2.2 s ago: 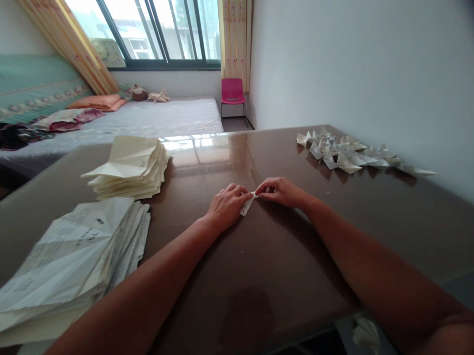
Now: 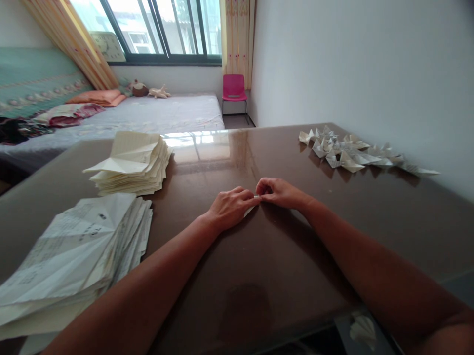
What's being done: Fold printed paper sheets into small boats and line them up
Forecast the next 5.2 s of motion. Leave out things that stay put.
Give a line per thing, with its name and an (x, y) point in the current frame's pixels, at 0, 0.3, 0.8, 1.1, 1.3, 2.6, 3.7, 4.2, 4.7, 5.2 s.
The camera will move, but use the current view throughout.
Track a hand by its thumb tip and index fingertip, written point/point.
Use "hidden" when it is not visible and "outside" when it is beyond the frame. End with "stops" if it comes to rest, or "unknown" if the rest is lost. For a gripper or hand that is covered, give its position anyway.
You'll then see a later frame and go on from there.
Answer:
small folded printed paper: (251, 205) (252, 205) (253, 205) (254, 202) (246, 204) (241, 203) (247, 195) stops
left hand: (249, 204)/(259, 203) (250, 206)/(261, 203) (251, 204)/(260, 203) (249, 205)/(259, 204) (240, 194)/(245, 196) (233, 204)/(235, 202) (246, 212)/(242, 212) (237, 217)/(250, 220) (233, 216)/(248, 221) (231, 219)/(251, 219)
right hand: (259, 199)/(259, 195) (259, 199)/(259, 196) (261, 198)/(261, 193) (262, 194)/(261, 193) (258, 199)/(256, 195) (255, 210)/(250, 207) (262, 214)/(257, 209) (255, 211)/(252, 212) (249, 210)/(249, 209) (250, 206)/(249, 206)

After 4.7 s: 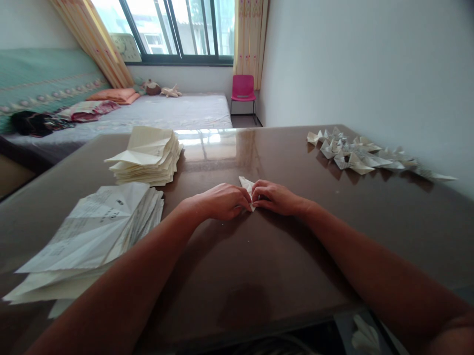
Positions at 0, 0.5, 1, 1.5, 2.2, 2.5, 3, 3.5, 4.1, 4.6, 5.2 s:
small folded printed paper: (250, 191) (250, 190) (250, 191) (252, 193) (250, 192) (251, 189) (249, 192) (254, 190) (259, 197) (261, 197) (257, 189)
left hand: (239, 210)/(253, 215) (237, 213)/(256, 214) (238, 213)/(255, 215) (240, 209)/(254, 213) (229, 186)/(236, 181) (238, 188)/(238, 192) (252, 186)/(255, 194) (261, 190)/(259, 196) (264, 197)/(259, 197) (264, 195)/(258, 187) (263, 192)/(257, 186)
right hand: (254, 205)/(255, 205) (256, 202)/(254, 202) (255, 201)/(253, 199) (259, 192)/(257, 191) (263, 206)/(254, 201) (256, 201)/(254, 203) (259, 204)/(258, 207) (255, 196)/(257, 196) (257, 208)/(250, 183) (259, 204)/(250, 182) (262, 194)/(248, 177)

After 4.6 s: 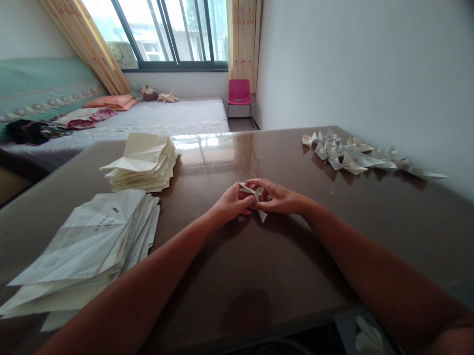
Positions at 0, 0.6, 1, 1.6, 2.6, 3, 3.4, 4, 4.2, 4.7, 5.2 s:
left hand: (260, 198)/(254, 190) (258, 195)/(253, 190) (247, 197)/(252, 188) (245, 205)/(247, 201) (248, 204)/(249, 206) (242, 210)/(251, 211) (248, 212)/(252, 211) (248, 212)/(252, 211) (248, 211)/(252, 210) (254, 219)/(256, 210) (255, 216)/(249, 213)
right hand: (255, 207)/(246, 185) (258, 197)/(244, 181) (255, 197)/(248, 186) (260, 202)/(255, 195) (263, 204)/(255, 199) (263, 209)/(252, 205) (263, 210)/(254, 208) (261, 212)/(253, 210) (261, 215)/(252, 212) (264, 211)/(261, 210) (262, 213)/(255, 211)

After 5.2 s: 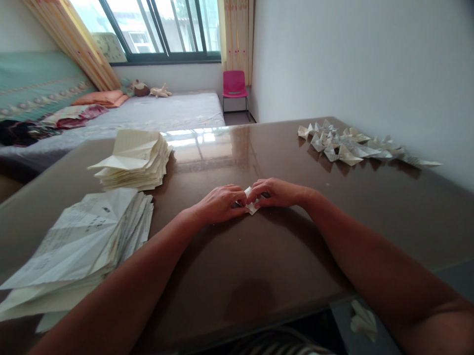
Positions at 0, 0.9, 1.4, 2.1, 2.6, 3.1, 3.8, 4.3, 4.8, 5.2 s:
left hand: (249, 211)/(244, 208) (249, 210)/(248, 209) (245, 210)/(251, 211) (239, 212)/(253, 215) (240, 208)/(254, 213) (241, 210)/(252, 211) (244, 210)/(248, 210) (240, 207)/(244, 205) (242, 203)/(243, 203) (244, 204)/(246, 200)
right hand: (256, 207)/(250, 206) (254, 207)/(250, 206) (264, 206)/(252, 211) (248, 194)/(248, 188) (251, 180)/(251, 181) (245, 189)/(249, 187) (250, 186)/(250, 186) (263, 212)/(248, 201) (262, 198)/(256, 199) (263, 205)/(257, 200)

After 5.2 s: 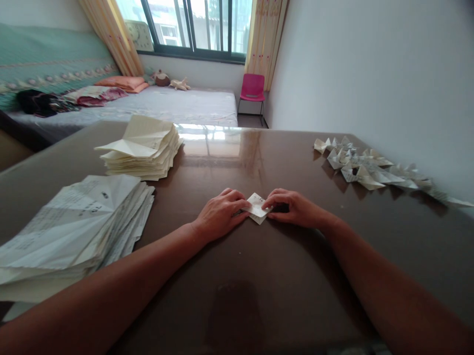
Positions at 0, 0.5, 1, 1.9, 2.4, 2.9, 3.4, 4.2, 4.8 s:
left hand: (250, 214)/(252, 209) (249, 213)/(252, 212) (247, 204)/(243, 207) (250, 204)/(252, 200) (252, 214)/(260, 206) (250, 209)/(256, 193) (251, 204)/(247, 208) (251, 205)/(248, 201) (252, 216)/(258, 211)
right hand: (270, 218)/(264, 211) (267, 217)/(261, 210) (267, 205)/(268, 209) (261, 201)/(270, 207) (262, 200)/(270, 204) (265, 209)/(268, 206) (264, 202)/(266, 206) (261, 200)/(269, 206) (260, 201)/(269, 205)

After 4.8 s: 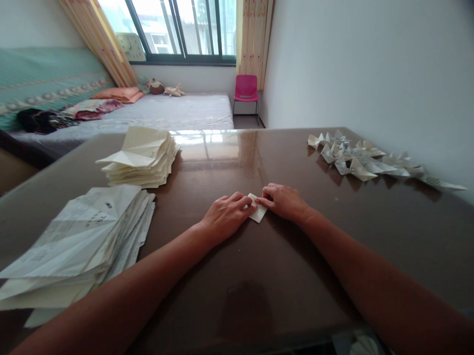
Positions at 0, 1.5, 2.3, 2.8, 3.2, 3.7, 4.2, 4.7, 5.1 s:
small folded printed paper: (257, 209) (256, 210) (254, 210) (253, 211) (257, 197) (255, 207) (253, 206) (254, 207) (256, 209)
left hand: (249, 215)/(255, 210) (249, 216)/(255, 211) (249, 207)/(256, 195) (247, 208)/(255, 188) (244, 201)/(247, 197) (245, 208)/(248, 208) (246, 214)/(248, 212) (246, 216)/(249, 216) (247, 220)/(247, 216)
right hand: (256, 200)/(266, 203) (262, 207)/(268, 206) (260, 206)/(266, 205) (259, 211)/(262, 207) (254, 202)/(257, 195) (258, 208)/(252, 203) (266, 214)/(259, 210) (270, 215)/(263, 218) (266, 214)/(254, 208)

